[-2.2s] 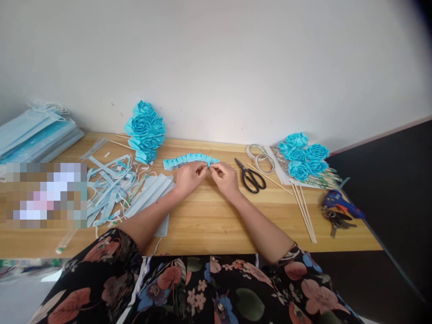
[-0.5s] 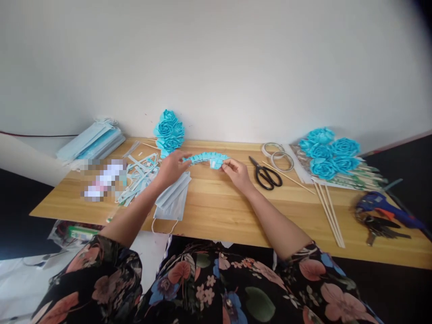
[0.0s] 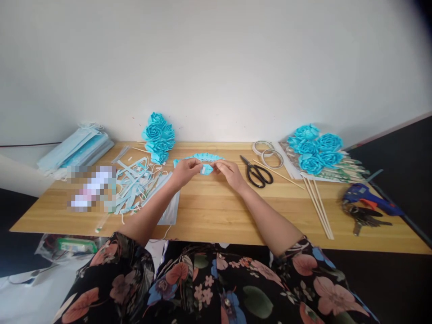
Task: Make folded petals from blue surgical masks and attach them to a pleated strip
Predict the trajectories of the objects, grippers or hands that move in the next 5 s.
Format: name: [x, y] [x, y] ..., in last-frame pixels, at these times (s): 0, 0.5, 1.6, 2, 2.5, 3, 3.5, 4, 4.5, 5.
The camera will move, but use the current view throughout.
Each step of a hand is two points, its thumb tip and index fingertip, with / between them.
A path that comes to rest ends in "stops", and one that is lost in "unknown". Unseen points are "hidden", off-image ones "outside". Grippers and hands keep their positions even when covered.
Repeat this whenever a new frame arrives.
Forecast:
left hand: [202, 167]/[199, 171] [201, 165]/[202, 167] [206, 166]/[208, 167] [204, 168]/[208, 169] [204, 168]/[206, 172] [201, 161]/[200, 169] [204, 163]/[204, 165] [208, 168]/[205, 172] [205, 165]/[202, 170] [204, 164]/[204, 169]
right hand: [216, 163]/[212, 171] [209, 173]/[208, 175] [213, 166]/[210, 166] [212, 168]/[209, 168] [211, 168]/[209, 169] [211, 167]/[210, 168] [211, 167]/[211, 169] [210, 169]/[215, 172] [211, 167]/[211, 170] [213, 165]/[214, 169]

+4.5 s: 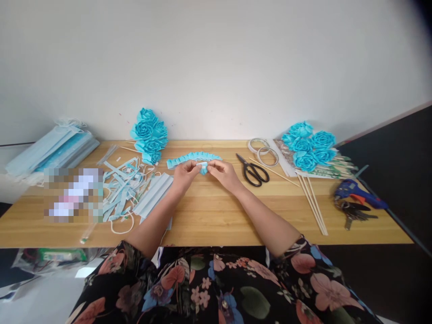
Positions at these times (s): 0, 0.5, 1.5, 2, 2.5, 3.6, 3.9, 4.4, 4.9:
left hand: [201, 165]/[198, 171] [199, 164]/[200, 169] [199, 169]/[201, 171] [200, 167]/[200, 173] [196, 165]/[197, 169] [163, 164]/[167, 158] [200, 168]/[201, 167] [199, 170]/[198, 172] [198, 166]/[195, 171]

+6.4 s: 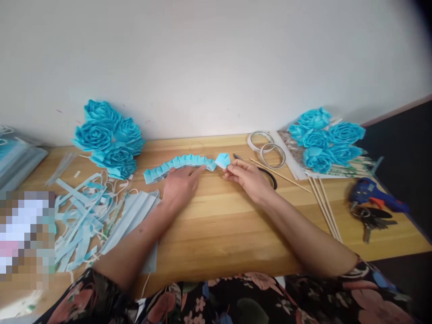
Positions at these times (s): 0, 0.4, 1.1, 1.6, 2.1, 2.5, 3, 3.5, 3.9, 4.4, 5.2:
left hand: [192, 177]/[203, 167] [196, 176]/[204, 167] [201, 174]/[205, 168] [201, 175]/[208, 165] [203, 176]/[207, 169] [202, 175]/[205, 171] [202, 175]/[203, 174] [202, 175]/[203, 176] [202, 175]/[208, 165] [201, 176]/[205, 173] [201, 176]/[204, 177]

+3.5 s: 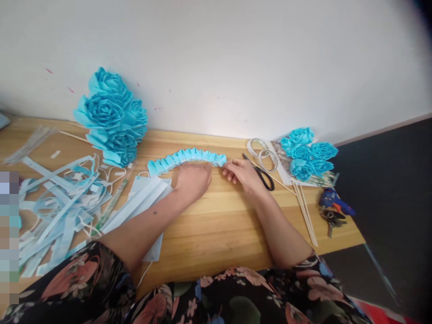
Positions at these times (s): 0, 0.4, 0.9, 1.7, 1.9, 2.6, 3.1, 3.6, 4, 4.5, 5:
trimmed blue mask piece: [138, 202] [138, 202] [138, 202] [138, 202] [138, 202] [138, 202] [138, 202] [138, 202] [138, 202] [138, 202] [166, 216]
left hand: [206, 172]/[205, 173] [206, 172]/[212, 163] [205, 173]/[208, 171] [206, 173]/[206, 175] [206, 172]/[206, 175] [206, 172]/[209, 172] [207, 172]/[208, 172] [206, 172]/[208, 172] [207, 172]/[206, 172] [195, 181]/[198, 177] [174, 213]/[182, 203]
right hand: [224, 166]/[225, 170] [224, 167]/[225, 170] [224, 169]/[225, 172] [225, 167]/[226, 172] [224, 167]/[225, 173] [225, 168]/[224, 174] [228, 165]/[215, 160] [229, 164]/[216, 160] [223, 160]/[218, 149] [219, 160]/[217, 146] [212, 166]/[210, 150]

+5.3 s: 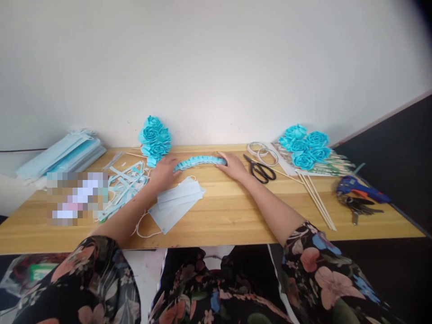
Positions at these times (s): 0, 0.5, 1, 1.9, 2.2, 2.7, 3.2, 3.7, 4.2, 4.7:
small folded blue petal: [222, 162] [225, 161] [226, 160] [226, 162] [224, 159] [221, 156] [228, 153] [226, 151] stops
pleated strip of blue petals: [198, 160] [201, 160] [201, 160] [198, 160] [195, 160] [197, 154] [203, 150] stops
left hand: [179, 169]/[180, 161] [174, 162]/[183, 157] [181, 169]/[182, 159] [176, 167]/[176, 170] [176, 168]/[179, 167] [181, 166]/[184, 165] [180, 164]/[182, 164] [183, 165]/[189, 162] [180, 154]/[182, 153] [178, 155]/[181, 152]
right hand: [217, 165]/[215, 152] [224, 163]/[217, 154] [226, 163]/[219, 155] [222, 161]/[217, 152] [208, 169]/[202, 159] [216, 159]/[212, 148] [223, 147]/[222, 135] [226, 154]/[225, 146] [225, 152]/[223, 142] [222, 151]/[222, 143]

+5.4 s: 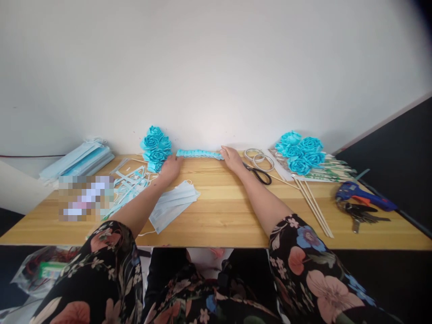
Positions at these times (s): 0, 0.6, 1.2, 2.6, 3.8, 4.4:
trimmed blue mask piece: [177, 196] [176, 195] [201, 166] [206, 170] [203, 177] [205, 177]
left hand: [177, 162]/[182, 157] [163, 202]/[169, 197] [175, 191]/[179, 187] [203, 166]/[201, 172] unknown
right hand: [222, 150]/[221, 146] [181, 192]/[181, 189] [200, 173]/[201, 179] [213, 163]/[204, 173] [208, 170]/[211, 176] [209, 169]/[213, 175]

